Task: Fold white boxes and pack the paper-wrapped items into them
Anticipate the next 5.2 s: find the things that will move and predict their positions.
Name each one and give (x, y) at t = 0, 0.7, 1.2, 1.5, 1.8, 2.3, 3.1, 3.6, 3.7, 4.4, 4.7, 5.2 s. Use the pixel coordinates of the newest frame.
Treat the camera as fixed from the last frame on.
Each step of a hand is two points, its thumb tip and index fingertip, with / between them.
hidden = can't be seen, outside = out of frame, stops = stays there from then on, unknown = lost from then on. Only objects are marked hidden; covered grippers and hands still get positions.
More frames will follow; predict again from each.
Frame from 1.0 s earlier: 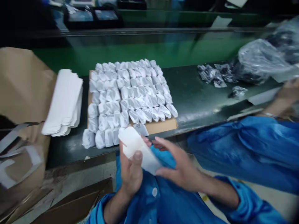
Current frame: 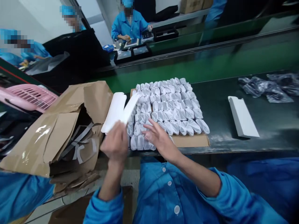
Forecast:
white cardboard box: (128, 112) (168, 171) (173, 174) (156, 162) (159, 165) (162, 164) (168, 160) (167, 160) (165, 161) (144, 166) (158, 184) (149, 177)
paper-wrapped item: (167, 141) (167, 141) (167, 141) (167, 141) (167, 141) (167, 141) (167, 141) (167, 141) (167, 141) (167, 141) (166, 142) (180, 151)
left hand: (128, 129)/(127, 124) (150, 168)/(153, 171) (150, 169)/(156, 168) (161, 187)/(145, 154) (167, 168)/(148, 147) (170, 174)/(152, 151) (172, 170)/(155, 147) (171, 168)/(157, 143) (171, 170)/(156, 144) (152, 181)/(143, 154) (161, 197)/(157, 173) (152, 180)/(147, 167)
right hand: (145, 135)/(146, 121) (172, 182)/(167, 160) (180, 175)/(171, 163) (174, 170)/(172, 150) (167, 181)/(166, 145) (163, 170)/(160, 155) (163, 155)/(160, 152) (168, 157)/(159, 151) (167, 163)/(159, 153) (163, 184)/(157, 172) (173, 146)/(162, 142) (180, 158)/(172, 145)

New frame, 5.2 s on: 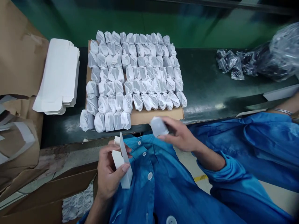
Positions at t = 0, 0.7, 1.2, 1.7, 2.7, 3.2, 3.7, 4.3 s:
white cardboard box: (122, 163) (143, 157) (133, 168) (133, 176) (174, 121) (216, 96) stops
white cardboard box: hidden hidden hidden hidden outside (53, 66) (131, 126) (148, 149)
paper-wrapped item: (159, 127) (153, 151) (147, 156) (150, 164) hidden hidden hidden hidden
left hand: (127, 162)/(120, 150) (148, 164)/(156, 167) (151, 163)/(153, 153) (149, 167)/(144, 150) (170, 140)/(112, 88) (52, 85)/(57, 87) (129, 167)/(95, 141) (127, 153)/(132, 148)
right hand: (159, 134)/(151, 121) (159, 154)/(151, 150) (158, 154)/(152, 151) (155, 167)/(147, 163) (177, 140)/(186, 121) (160, 125)/(155, 89) (133, 123)/(131, 118) (150, 156)/(141, 139)

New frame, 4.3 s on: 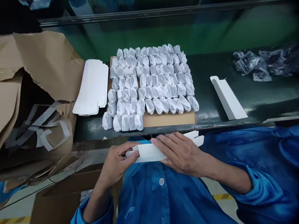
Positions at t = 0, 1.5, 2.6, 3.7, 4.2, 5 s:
white cardboard box: (159, 150) (145, 150) (122, 150) (140, 145) (143, 149) (179, 124)
paper-wrapped item: (139, 123) (139, 123) (139, 123) (177, 129) (164, 142) hidden
left hand: (139, 152)/(143, 148) (152, 146)/(144, 135) unknown
right hand: (161, 157)/(152, 140) (144, 140)/(145, 134) (139, 167)/(132, 152) (181, 134)/(181, 121) (161, 141)/(158, 140) unknown

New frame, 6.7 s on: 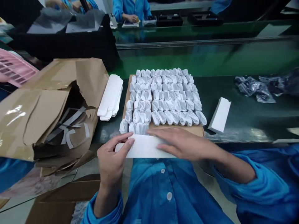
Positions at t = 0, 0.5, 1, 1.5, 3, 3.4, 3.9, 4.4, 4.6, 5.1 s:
white cardboard box: (147, 146) (172, 155) (167, 138) (157, 154) (121, 160) (138, 167) (144, 160) (142, 155) (143, 158) (144, 151)
paper-wrapped item: (146, 128) (146, 128) (146, 128) (146, 128) (146, 128) (145, 132) (156, 139) (167, 148) (170, 151) (166, 142)
left hand: (132, 142)/(125, 131) (151, 156)/(155, 149) (157, 167)/(139, 138) (160, 154)/(152, 140) (117, 155)/(102, 147) (137, 172)/(135, 158) (140, 162)/(138, 152) (143, 158)/(140, 147) (146, 159)/(145, 146) (148, 154)/(144, 142)
right hand: (157, 149)/(146, 133) (172, 162)/(166, 145) (171, 155)/(172, 136) (164, 154)/(156, 144) (139, 181)/(135, 154) (150, 139)/(142, 134) (161, 141)/(156, 136) (174, 154)/(169, 146) (173, 151)/(168, 149) (170, 143)/(168, 136)

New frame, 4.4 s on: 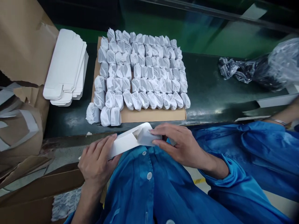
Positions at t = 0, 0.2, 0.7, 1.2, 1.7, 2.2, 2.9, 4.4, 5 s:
white cardboard box: (119, 144) (120, 147) (123, 140) (127, 140) (132, 144) (164, 127) (215, 101) stops
white cardboard box: hidden hidden hidden hidden (63, 62) (63, 62) (63, 62) (145, 141) (120, 140)
paper-wrapped item: (149, 136) (152, 137) (148, 128) (149, 126) hidden hidden hidden hidden hidden
left hand: (122, 146)/(117, 135) (126, 147)/(123, 134) (128, 141)/(122, 130) (132, 140)/(131, 129) (140, 140)/(138, 126) (125, 123)/(118, 108) (97, 103)/(85, 75) (122, 143)/(127, 139) (137, 135)/(115, 119)
right hand: (157, 143)/(151, 133) (155, 137)/(151, 135) (152, 129)/(151, 121) (151, 129)/(144, 114) (149, 144)/(136, 124) unknown

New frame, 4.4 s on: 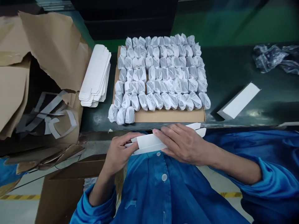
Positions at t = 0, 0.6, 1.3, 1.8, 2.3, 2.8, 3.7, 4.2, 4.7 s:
white cardboard box: (159, 141) (135, 138) (147, 143) (142, 147) (115, 143) (129, 152) (139, 143) (180, 125) (245, 98)
paper-wrapped item: (130, 115) (130, 115) (130, 115) (130, 115) (130, 115) (132, 119) (163, 133) hidden hidden
left hand: (137, 141)/(142, 138) (150, 134)/(131, 119) (156, 139)/(145, 126) (149, 145)/(142, 125) (119, 149)/(94, 135) (132, 152)/(126, 141) (146, 140)/(145, 129) (142, 131)/(131, 118) (102, 91)/(95, 85)
right hand: (162, 147)/(154, 132) (148, 159)/(145, 132) (143, 132)/(144, 128) (146, 144)/(140, 142) (136, 157)/(130, 147) (136, 123)/(132, 122) (161, 135)/(159, 132) unknown

